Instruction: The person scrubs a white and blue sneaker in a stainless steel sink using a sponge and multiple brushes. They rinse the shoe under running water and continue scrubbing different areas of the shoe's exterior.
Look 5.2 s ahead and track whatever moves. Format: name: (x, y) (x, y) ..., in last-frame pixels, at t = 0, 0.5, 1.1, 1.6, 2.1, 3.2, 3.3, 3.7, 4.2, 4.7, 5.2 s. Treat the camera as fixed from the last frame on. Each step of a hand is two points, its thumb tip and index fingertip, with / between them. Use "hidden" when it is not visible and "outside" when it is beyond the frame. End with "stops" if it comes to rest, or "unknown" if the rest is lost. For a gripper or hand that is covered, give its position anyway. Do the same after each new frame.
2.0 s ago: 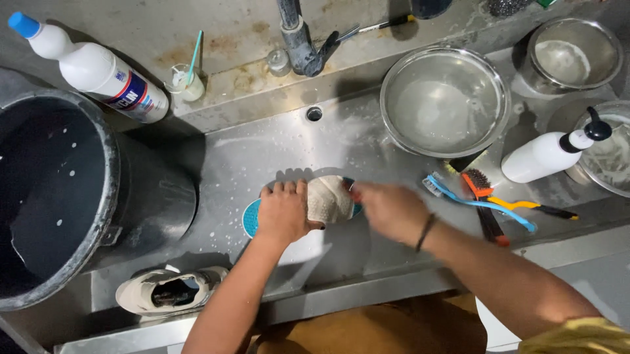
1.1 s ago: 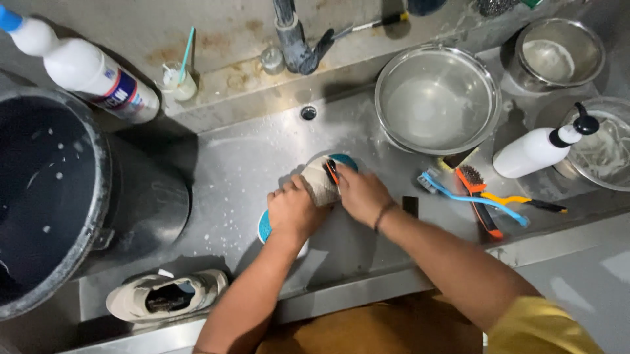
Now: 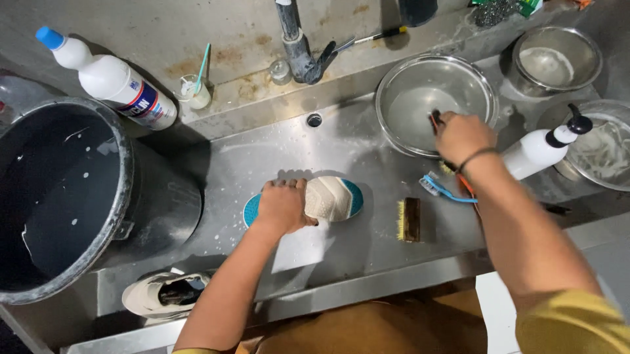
white sneaker with blue sole patches: (308, 203) (309, 201) (313, 200) (303, 199) (298, 201) (292, 212) (293, 212) (299, 214) (291, 211) (302, 214) (303, 213)
slim black and orange brush: (437, 124) (334, 173) (339, 188) (341, 236) (427, 114) (312, 194) (315, 210) (316, 176) (432, 130) (313, 169) (315, 208)
left hand: (316, 223)/(300, 184) (324, 223)/(317, 174) (331, 221)/(314, 175) (316, 221)/(316, 170) (307, 194)/(270, 179) (306, 241)/(292, 196) (305, 241)/(292, 197) (310, 242)/(297, 195) (312, 239)/(276, 196) (327, 239)/(292, 203) (327, 239)/(292, 205)
right hand: (440, 127)/(441, 124) (342, 177)/(335, 167) (348, 193)/(345, 187) (355, 244)/(345, 239) (433, 122)/(439, 114) (321, 203)/(320, 200) (324, 221)/(322, 216) (325, 182)/(323, 173) (450, 144)/(445, 130) (328, 176)/(309, 157) (328, 223)/(312, 209)

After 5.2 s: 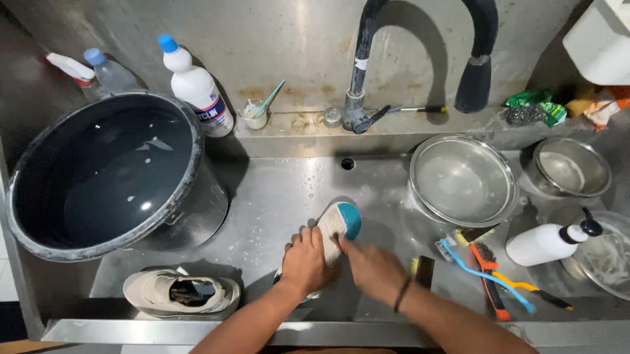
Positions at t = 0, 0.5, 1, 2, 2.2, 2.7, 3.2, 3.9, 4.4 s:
white sneaker with blue sole patches: (323, 243) (324, 242) (319, 252) (322, 252) (326, 258) (327, 243) (327, 244) (324, 240) (298, 236)
slim black and orange brush: (340, 240) (433, 180) (409, 189) (361, 207) (418, 227) (460, 242) (467, 259) (465, 289) (465, 289)
light blue long-handled brush: (485, 275) (485, 275) (485, 275) (485, 275) (485, 275) (485, 275) (485, 275) (471, 263) (474, 282)
left hand: (341, 274)/(315, 233) (340, 259)/(311, 228) (335, 268)/(309, 225) (338, 273)/(312, 228) (319, 288)/(302, 250) (308, 274)/(293, 243) (308, 287)/(291, 245) (304, 258)/(302, 238) (281, 220)/(274, 201)
right hand: (352, 256)/(339, 241) (445, 194)/(446, 186) (350, 221)/(362, 236) (373, 203)/(379, 206) (439, 252)/(427, 233) (476, 249)/(470, 241) (476, 282)/(478, 270) (489, 274)/(506, 263) (507, 284)/(505, 260)

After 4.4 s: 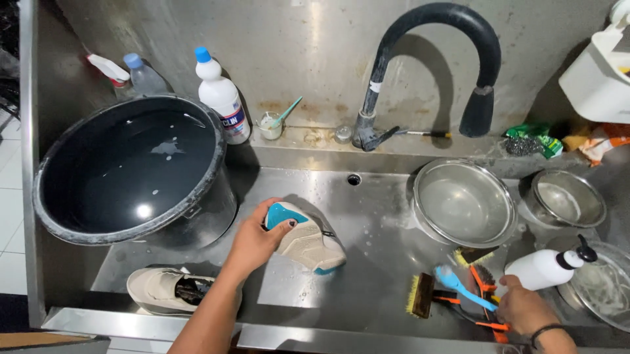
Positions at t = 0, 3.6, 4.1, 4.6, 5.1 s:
left hand: (291, 221)/(284, 204) (303, 222)/(301, 209) (306, 248)/(294, 226) (308, 270)/(292, 237) (303, 269)/(287, 238)
right hand: (503, 307)/(502, 283) outside (452, 218)/(446, 227) (388, 189)/(382, 188) (446, 182)/(441, 179)

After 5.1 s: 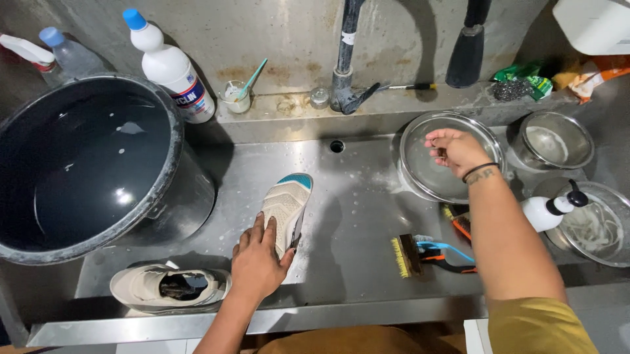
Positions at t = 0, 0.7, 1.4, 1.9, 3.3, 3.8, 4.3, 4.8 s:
white sneaker with blue sole patches: (282, 214) (282, 217) (343, 182) (311, 191) (294, 214) (283, 215) stops
wide orange brush with black handle: (463, 228) (463, 228) (481, 235) (492, 239) (393, 252) (417, 71) (399, 72) (366, 89)
black curved faucet spout: (466, 56) (466, 56) (466, 56) (466, 56) (466, 56) (466, 56) (335, 114) (309, 107)
left hand: (291, 251)/(271, 221) (289, 253)/(272, 219) (338, 212)/(327, 174) (299, 223)/(280, 184) (277, 249)/(265, 205) (298, 236)/(282, 194) (298, 232)/(286, 199) (297, 234)/(292, 191)
right hand: (432, 142)/(427, 139) (444, 169)/(435, 165) (402, 152)/(400, 157) (472, 220)/(471, 223) (408, 253)/(402, 245) (426, 80)/(420, 73) (371, 65)/(369, 19) (364, 96)/(371, 97)

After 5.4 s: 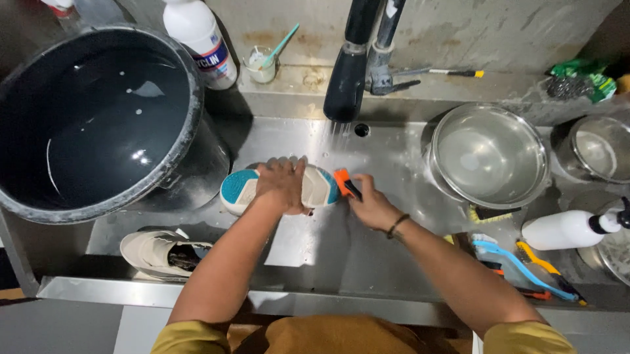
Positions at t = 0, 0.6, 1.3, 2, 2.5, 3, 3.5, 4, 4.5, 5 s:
white sneaker with blue sole patches: (281, 189) (281, 200) (279, 197) (282, 207) (284, 207) (282, 198) (281, 201) stops
wide orange brush with black handle: (349, 187) (337, 183) (338, 184) (336, 196) (338, 195) (340, 171) (340, 200) (323, 164) (333, 175) (337, 191)
left hand: (308, 212)/(301, 162) (307, 214)/(295, 170) (309, 214)/(294, 170) (311, 217)/(293, 172) (309, 215)/(290, 172) (312, 215)/(291, 174) (314, 214)/(292, 172) (309, 216)/(292, 172) (315, 219)/(292, 175) (309, 213)/(292, 170)
right hand: (351, 200)/(355, 180) (348, 188)/(336, 178) (346, 186)/(334, 178) (344, 199)/(337, 185) (347, 205)/(339, 192) (347, 184)/(340, 175) (349, 201)/(338, 190) (331, 175)/(325, 177) (343, 177)/(331, 175) (348, 201)/(338, 188)

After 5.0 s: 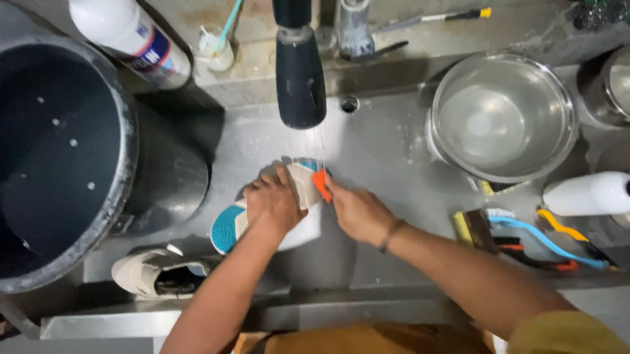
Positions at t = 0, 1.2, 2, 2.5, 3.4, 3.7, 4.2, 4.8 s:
white sneaker with blue sole patches: (271, 205) (297, 229) (303, 228) (303, 234) (295, 231) (295, 228) (296, 226) (284, 188)
wide orange brush with black handle: (325, 187) (339, 135) (304, 164) (306, 163) (296, 176) (306, 172) (323, 162) (320, 167)
left hand: (301, 209)/(275, 164) (311, 205)/(292, 171) (317, 207)/(294, 189) (309, 210)/(285, 190) (301, 208)/(276, 194) (296, 205)/(275, 192) (296, 206)/(275, 195) (298, 205)/(270, 171)
right hand: (338, 199)/(327, 181) (349, 139)/(344, 127) (312, 153)/(334, 162) (335, 140)/(339, 143) (314, 157)/(334, 180) (322, 163)/(343, 180) (342, 151)/(361, 175) (338, 142)/(367, 172)

